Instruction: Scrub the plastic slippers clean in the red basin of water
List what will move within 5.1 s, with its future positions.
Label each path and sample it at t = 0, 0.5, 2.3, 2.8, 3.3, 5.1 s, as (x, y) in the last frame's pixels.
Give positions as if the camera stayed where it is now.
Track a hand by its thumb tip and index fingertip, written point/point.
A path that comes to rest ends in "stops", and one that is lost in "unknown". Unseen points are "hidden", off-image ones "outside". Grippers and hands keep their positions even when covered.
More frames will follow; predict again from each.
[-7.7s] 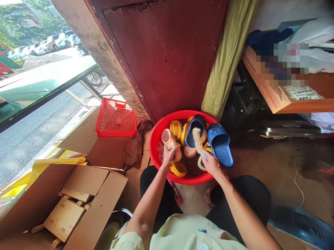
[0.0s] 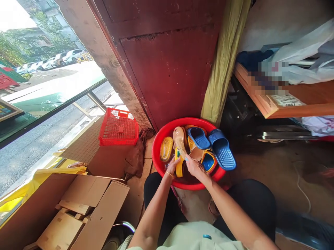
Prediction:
scrub brush with blue handle: (183, 150) hidden (195, 172) (199, 172) (199, 172) (182, 166)
yellow slipper with cartoon decoration: (178, 162) (175, 159) hidden (185, 143) stops
yellow clog with blue insole: (166, 149) (166, 149) (166, 149) (175, 154) (177, 155) (172, 161)
left hand: (181, 158)/(181, 154) (172, 155)/(178, 155) unknown

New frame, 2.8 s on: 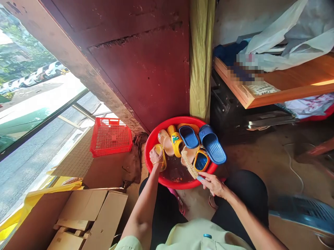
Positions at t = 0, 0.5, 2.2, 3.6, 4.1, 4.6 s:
scrub brush with blue handle: (192, 170) (192, 170) (174, 167) (181, 170) (171, 158) (167, 163)
yellow clog with blue insole: (161, 158) (163, 158) (163, 164) hidden (159, 160) (161, 159)
left hand: (164, 152)/(159, 148) (167, 157)/(164, 154) (161, 157)/(164, 155) unknown
right hand: (201, 180)/(198, 173) (200, 179)/(198, 172) (179, 174)/(174, 171) (186, 187)/(182, 176) (178, 172)/(174, 165) (178, 175)/(173, 168)

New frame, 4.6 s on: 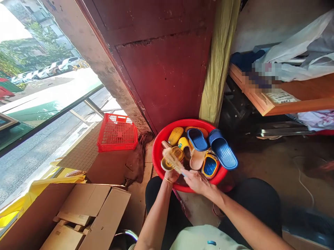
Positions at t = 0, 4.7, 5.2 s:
scrub brush with blue handle: (175, 163) (194, 169) (193, 164)
tan slipper: (197, 159) (189, 152) (190, 154)
yellow clog with blue insole: (172, 159) (177, 149) (177, 149)
left hand: (177, 163)/(180, 161) (185, 161)/(185, 161) (192, 167)/(189, 160)
right hand: (187, 177)/(181, 169) (202, 180)/(196, 178) (198, 172)/(194, 171)

